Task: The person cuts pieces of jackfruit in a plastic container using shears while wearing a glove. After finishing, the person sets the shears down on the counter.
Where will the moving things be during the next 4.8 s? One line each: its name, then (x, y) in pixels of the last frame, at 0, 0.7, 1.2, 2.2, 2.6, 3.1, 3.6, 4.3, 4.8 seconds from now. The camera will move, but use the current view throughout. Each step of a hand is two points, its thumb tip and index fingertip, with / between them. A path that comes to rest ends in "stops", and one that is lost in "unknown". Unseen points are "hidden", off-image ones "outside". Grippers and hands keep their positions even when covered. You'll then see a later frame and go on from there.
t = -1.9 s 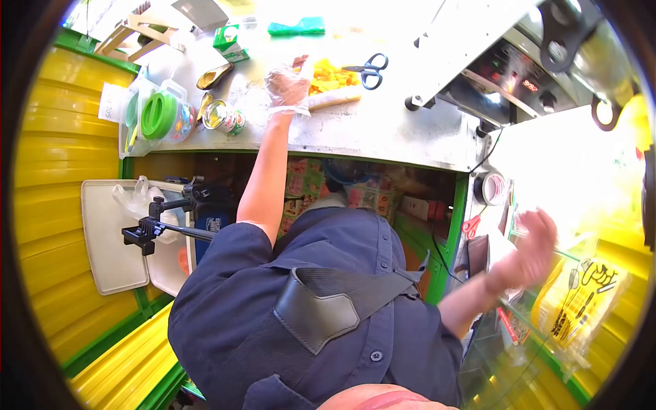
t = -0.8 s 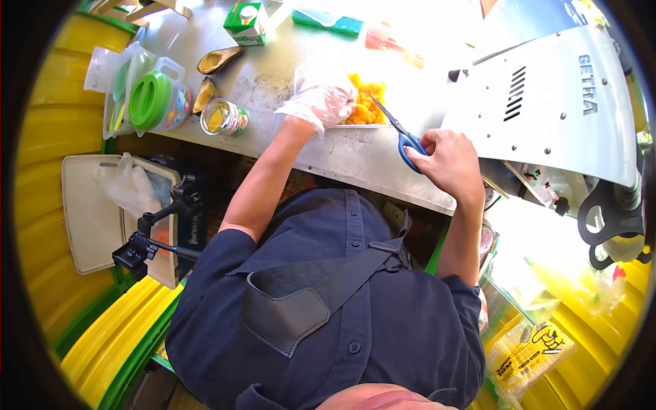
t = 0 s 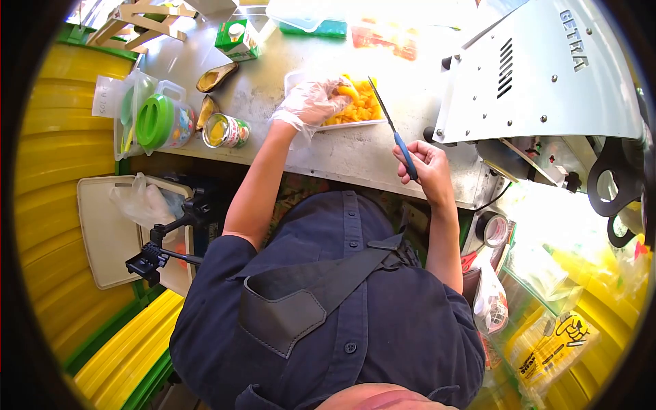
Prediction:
blue-handled shears: (396, 135) (379, 128) (380, 128) (382, 133) (382, 130) (380, 131) (384, 125) (377, 125) (376, 129)
left hand: (344, 104)/(347, 92) (344, 92)/(344, 68) (349, 95)/(355, 83) (343, 98)/(353, 83) (340, 106)/(353, 79) (342, 103)/(351, 77) (339, 97)/(346, 80) (344, 87)/(348, 80) (344, 93)/(347, 89)
right hand: (396, 148)/(399, 156) (377, 156)/(387, 154) (385, 158)/(396, 150) (383, 161)/(394, 155) (396, 156)/(407, 147) (391, 159)/(397, 154) (389, 155)/(395, 148) (380, 157)/(390, 145) (382, 158)/(390, 154)

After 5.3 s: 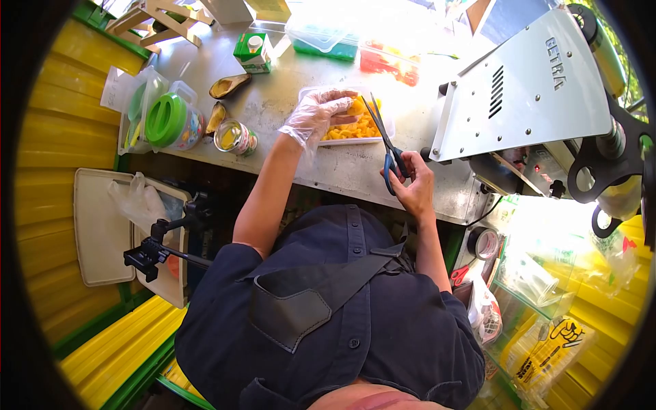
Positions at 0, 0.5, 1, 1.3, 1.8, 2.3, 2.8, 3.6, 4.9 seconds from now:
blue-handled shears: (386, 142) (382, 146) (380, 157) (375, 150) (376, 146) (384, 150) (392, 146) (379, 144) (384, 149)
left hand: (350, 102)/(356, 96) (348, 97)/(353, 96) (349, 94)/(351, 90) (352, 99)/(353, 93) (356, 99)/(355, 93) (356, 100)/(355, 95) (357, 103)/(358, 96) (357, 107)/(360, 93) (353, 117)/(357, 91)
right hand: (386, 171)/(398, 163) (384, 175)/(395, 167) (382, 176)/(380, 177) (371, 177)/(381, 173) (376, 171)/(378, 170) (382, 172)/(384, 170) (391, 167)/(392, 165) (379, 175)/(396, 162) (390, 174)/(399, 169)

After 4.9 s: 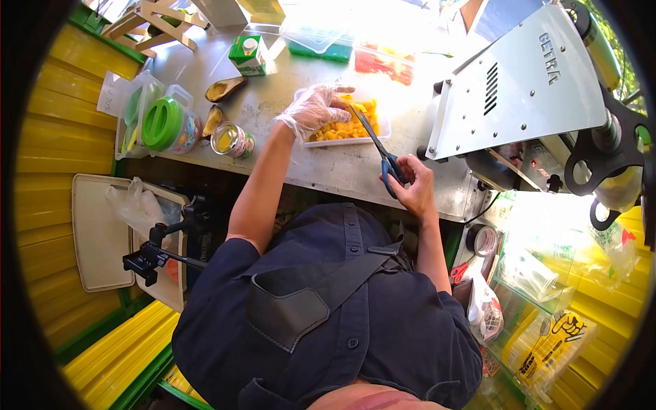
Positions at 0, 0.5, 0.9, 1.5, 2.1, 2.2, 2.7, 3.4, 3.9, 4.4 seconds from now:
left hand: (348, 117)/(352, 92) (350, 120)/(356, 91) (350, 114)/(353, 91) (356, 102)/(359, 88) (355, 104)/(355, 88) (355, 105)/(355, 87) (358, 112)/(359, 94) (359, 107)/(358, 92) (359, 110)/(360, 95) (358, 112)/(361, 97)

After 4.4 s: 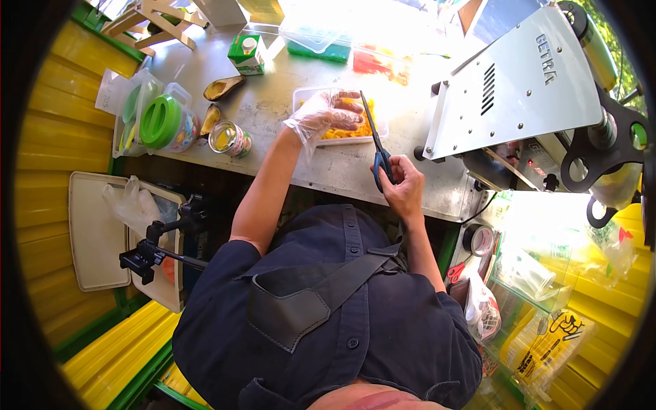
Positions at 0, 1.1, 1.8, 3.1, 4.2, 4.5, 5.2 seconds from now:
blue-handled shears: (377, 142) (386, 140) (390, 141) (397, 145) (382, 140) (375, 139) (372, 142)
left hand: (356, 112)/(359, 97) (330, 110)/(336, 98) (320, 112)/(323, 99) (334, 113)/(343, 106) (352, 100)/(356, 102) (348, 103)/(353, 103) (349, 110)/(350, 109)
right hand: (378, 168)/(386, 166) (392, 162)/(411, 163) (393, 164)/(410, 167) (398, 166)/(409, 172) (373, 171)/(395, 164) (366, 170)/(391, 156) (376, 169)/(386, 163)

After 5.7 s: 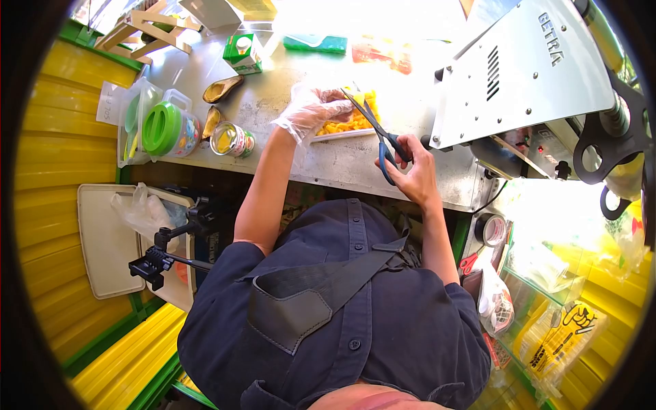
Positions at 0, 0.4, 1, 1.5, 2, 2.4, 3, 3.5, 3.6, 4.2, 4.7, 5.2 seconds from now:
left hand: (353, 104)/(354, 101) (349, 104)/(349, 97) (345, 90)/(349, 85) (347, 92)/(348, 89) (352, 97)/(352, 93) (351, 97)/(349, 92) (349, 99)/(349, 82) (351, 102)/(346, 80) (350, 103)/(346, 79) (347, 92)/(348, 85) (346, 88)/(349, 80) (349, 95)/(350, 90)
right hand: (380, 160)/(397, 149) (387, 158)/(394, 155) (372, 159)/(393, 144) (370, 156)/(396, 138) (378, 153)/(394, 139) (378, 152)/(388, 146) (379, 156)/(399, 143) (387, 156)/(393, 149) (387, 156)/(393, 151) (386, 156)/(391, 150) (365, 157)/(385, 143) (366, 155)/(383, 141)

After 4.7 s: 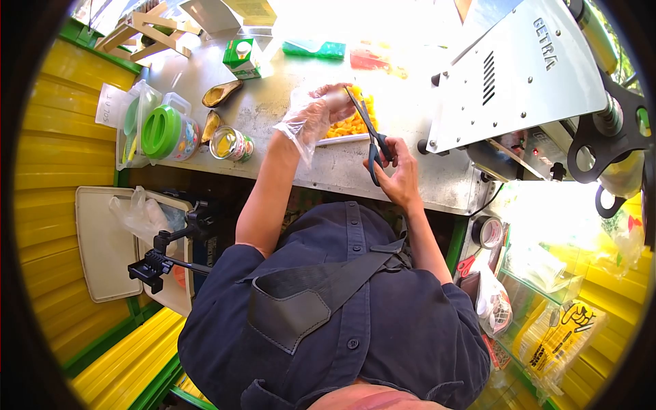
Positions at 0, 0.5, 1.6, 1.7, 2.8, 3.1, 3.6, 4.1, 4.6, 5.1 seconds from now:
blue-handled shears: (371, 131) (370, 128) (377, 135) (381, 136) (373, 132) (372, 131) (370, 130) (371, 132) (384, 134) (382, 136)
left hand: (345, 94)/(348, 86) (348, 101)/(349, 95) (352, 104)/(351, 87) (349, 103)/(349, 88) (351, 95)/(347, 87) (350, 97)/(348, 87) (348, 100)/(349, 86) (348, 104)/(349, 86) (333, 108)/(336, 87) (326, 106)/(340, 90)
right hand: (363, 162)/(383, 148) (364, 159)/(381, 146) (378, 160)/(383, 154) (382, 160)/(386, 155) (367, 162)/(384, 147) (368, 161)/(383, 146) (373, 159)/(386, 150) (377, 160)/(389, 153) (385, 160)/(398, 161) (383, 162)/(399, 163)

